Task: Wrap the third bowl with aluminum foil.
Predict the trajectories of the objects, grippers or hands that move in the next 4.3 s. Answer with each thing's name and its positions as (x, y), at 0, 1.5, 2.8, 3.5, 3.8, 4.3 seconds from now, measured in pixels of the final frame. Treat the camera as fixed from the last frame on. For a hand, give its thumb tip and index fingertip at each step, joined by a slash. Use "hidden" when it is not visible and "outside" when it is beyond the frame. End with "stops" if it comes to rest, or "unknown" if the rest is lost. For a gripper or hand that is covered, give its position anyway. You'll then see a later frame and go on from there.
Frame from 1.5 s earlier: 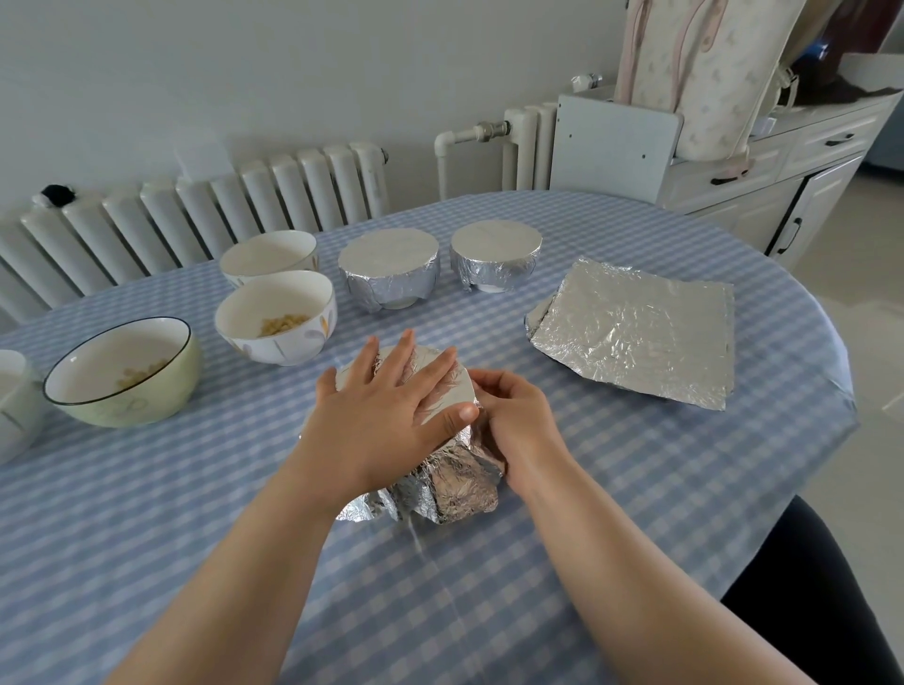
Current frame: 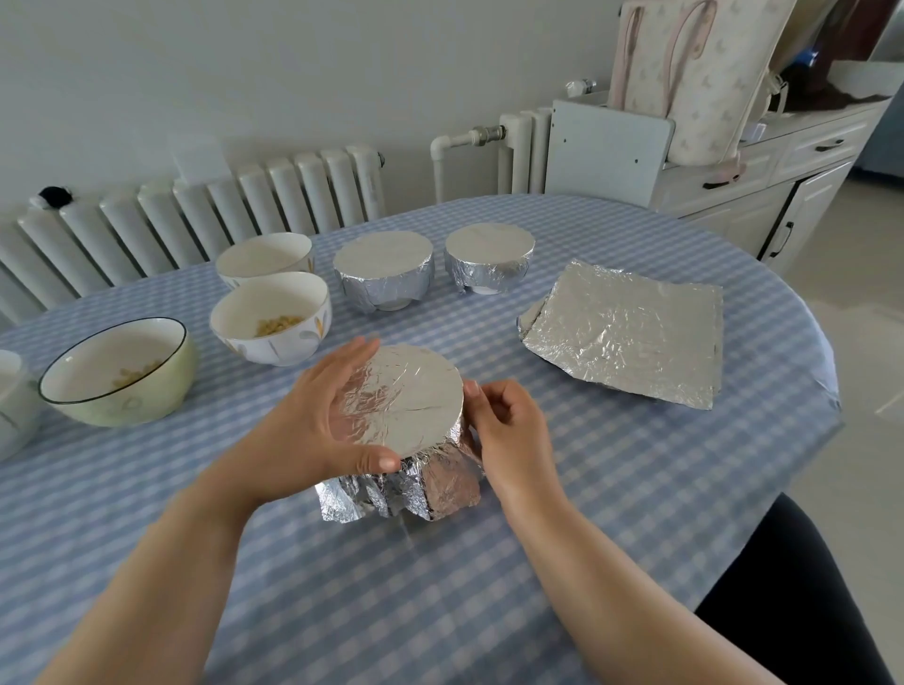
left hand: (402, 466)/(383, 338) (412, 464)/(370, 336) (455, 427)/(339, 338) (451, 431)/(347, 338) (451, 430)/(358, 350) (450, 432)/(355, 344)
right hand: (464, 378)/(464, 404) (466, 390)/(450, 379) (462, 372)/(443, 372) (476, 377)/(463, 390) (471, 378)/(464, 380) (464, 385)/(467, 365)

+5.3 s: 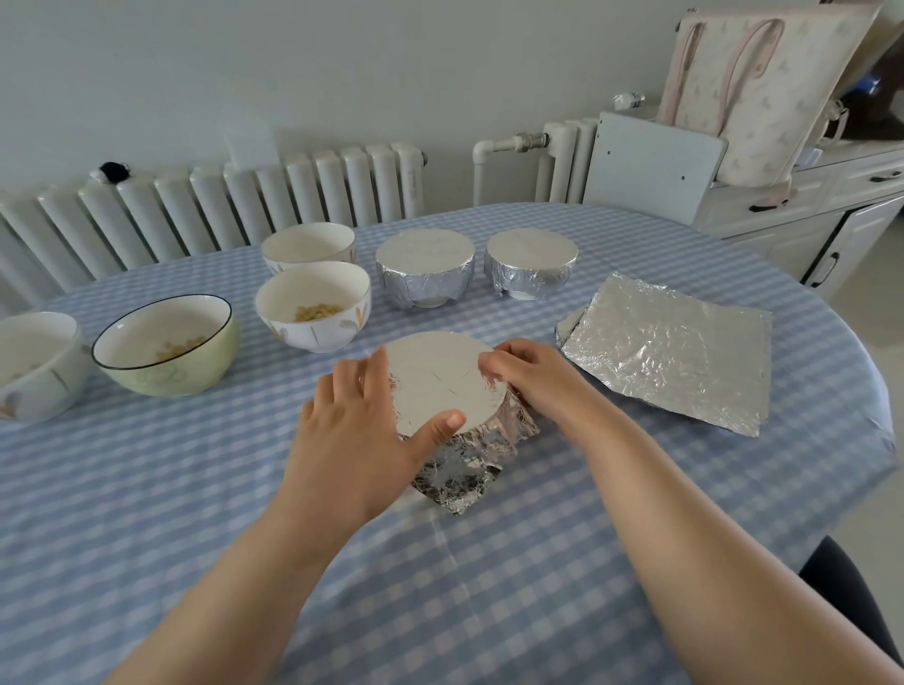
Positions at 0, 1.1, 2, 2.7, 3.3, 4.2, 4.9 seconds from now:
left hand: (460, 416)/(382, 342) (476, 446)/(402, 338) (476, 443)/(403, 336) (473, 444)/(410, 347) (474, 445)/(411, 348) stops
right hand: (476, 360)/(481, 376) (507, 369)/(496, 375) (521, 452)/(493, 382) (512, 426)/(506, 364) (556, 411)/(525, 370) (508, 387)/(495, 391) (498, 428)/(492, 387)

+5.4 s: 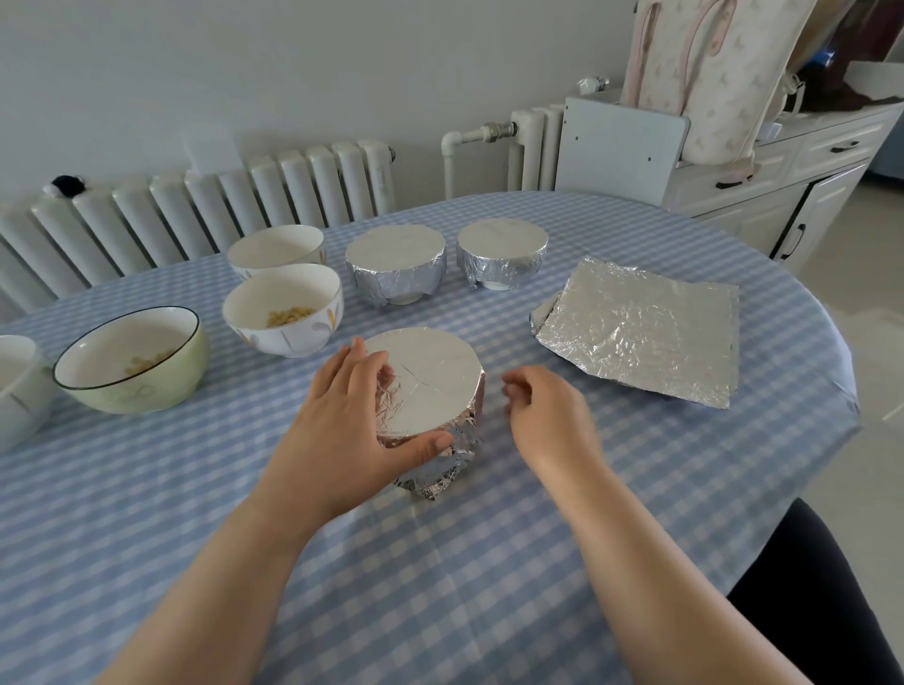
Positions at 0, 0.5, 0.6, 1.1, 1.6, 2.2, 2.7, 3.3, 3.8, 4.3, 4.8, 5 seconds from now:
left hand: (447, 439)/(382, 345) (450, 438)/(381, 344) (450, 437)/(383, 344) (451, 436)/(377, 340) (432, 402)/(374, 343) (439, 410)/(386, 339) (441, 415)/(368, 332) (443, 412)/(371, 332) (443, 412)/(373, 334) (444, 415)/(373, 335) (444, 406)/(377, 341) (417, 387)/(367, 342)
right hand: (514, 386)/(499, 377) (481, 361)/(480, 379) (481, 362)/(477, 380) (485, 350)/(466, 379) (465, 359)/(469, 355) (455, 369)/(466, 352) (470, 365)/(476, 368) (492, 364)/(485, 385) (493, 372)/(481, 368) (489, 391)/(474, 370) (467, 359)/(472, 376) (468, 343)/(469, 367)

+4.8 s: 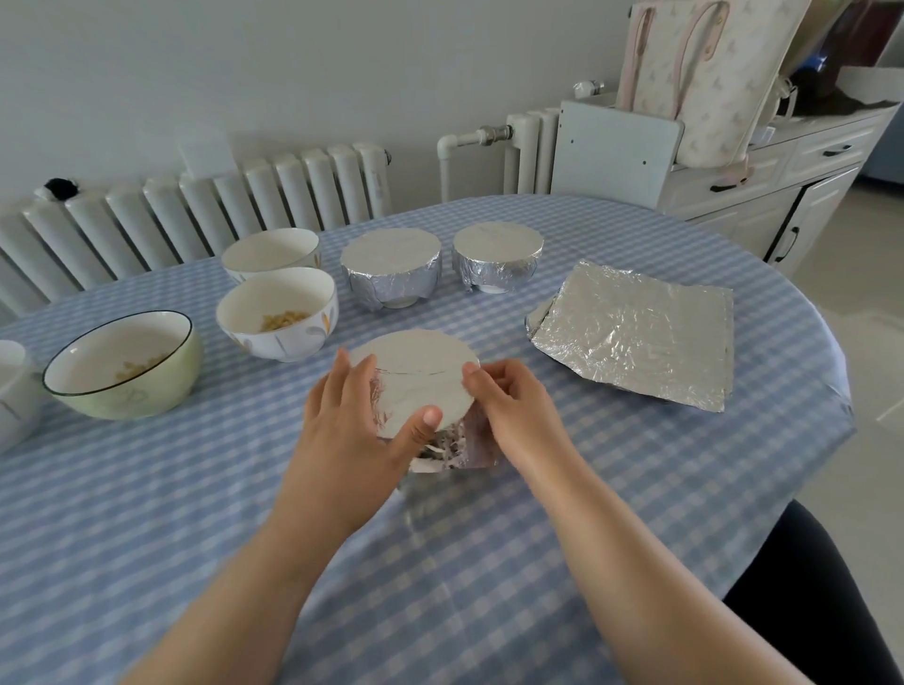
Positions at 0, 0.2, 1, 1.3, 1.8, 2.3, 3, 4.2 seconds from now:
foil-covered bowl: (418, 395) (422, 397) (422, 396) (423, 396) (415, 392) (410, 389) (402, 382) (425, 395)
left hand: (438, 411)/(372, 345) (411, 393)/(361, 347) (440, 430)/(370, 340) (441, 429)/(369, 340) (435, 422)/(361, 343) (423, 417)/(366, 346) (409, 391)/(357, 377) (453, 426)/(369, 339)
right hand: (463, 363)/(467, 380) (463, 347)/(464, 371) (487, 357)/(458, 368) (487, 356)/(463, 384) (475, 352)/(469, 374) (463, 352)/(464, 358) (450, 352)/(444, 369) (530, 362)/(515, 351)

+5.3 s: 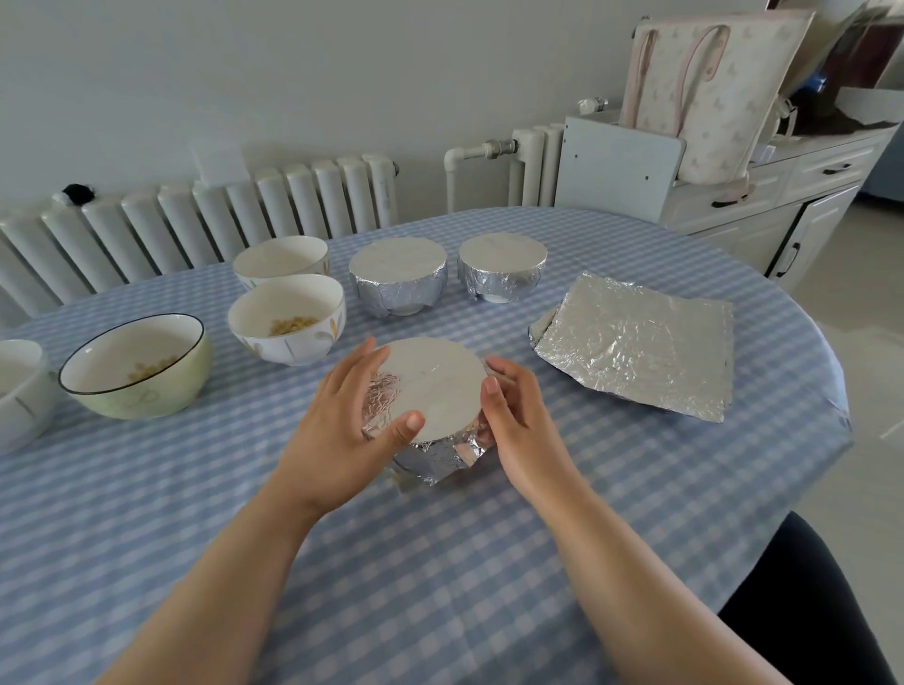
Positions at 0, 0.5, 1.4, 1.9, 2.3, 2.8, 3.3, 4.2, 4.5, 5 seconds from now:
left hand: (423, 411)/(388, 344) (450, 443)/(381, 343) (425, 422)/(365, 350) (450, 438)/(379, 347) (454, 440)/(383, 345) (456, 441)/(386, 345) (459, 443)/(384, 346) (398, 375)/(386, 341) (421, 394)/(378, 346) (446, 440)/(391, 346)
right hand: (482, 381)/(482, 364) (483, 366)/(468, 376) (464, 373)/(464, 365) (476, 407)/(472, 383) (504, 392)/(493, 378) (488, 368)/(492, 389) (469, 381)/(471, 367) (474, 382)/(471, 367) (474, 381)/(471, 366) (477, 381)/(475, 372)

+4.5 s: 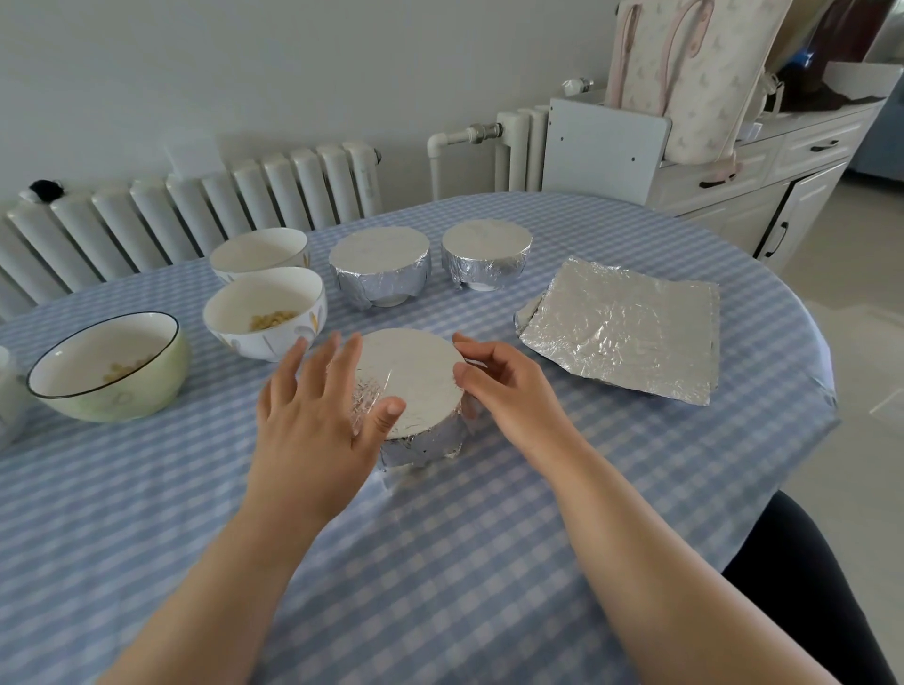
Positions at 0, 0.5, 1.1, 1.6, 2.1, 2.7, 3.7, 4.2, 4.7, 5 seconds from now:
foil-covered bowl: (405, 394) (408, 395) (409, 393) (409, 393) (408, 391) (399, 382) (381, 374) (405, 381) stops
left hand: (398, 387)/(356, 339) (425, 433)/(370, 338) (424, 431)/(371, 338) (428, 429)/(372, 342) (431, 430)/(372, 343) (442, 401)/(355, 340) (402, 373)/(331, 343) (446, 397)/(354, 332) stops
right hand: (457, 371)/(454, 356) (459, 372)/(458, 363) (472, 361)/(463, 378) (471, 361)/(463, 358) (474, 380)/(459, 371) (466, 350)/(440, 368) (434, 344)/(439, 332) (503, 388)/(487, 366) (448, 413)/(460, 397) (457, 403)/(457, 410)

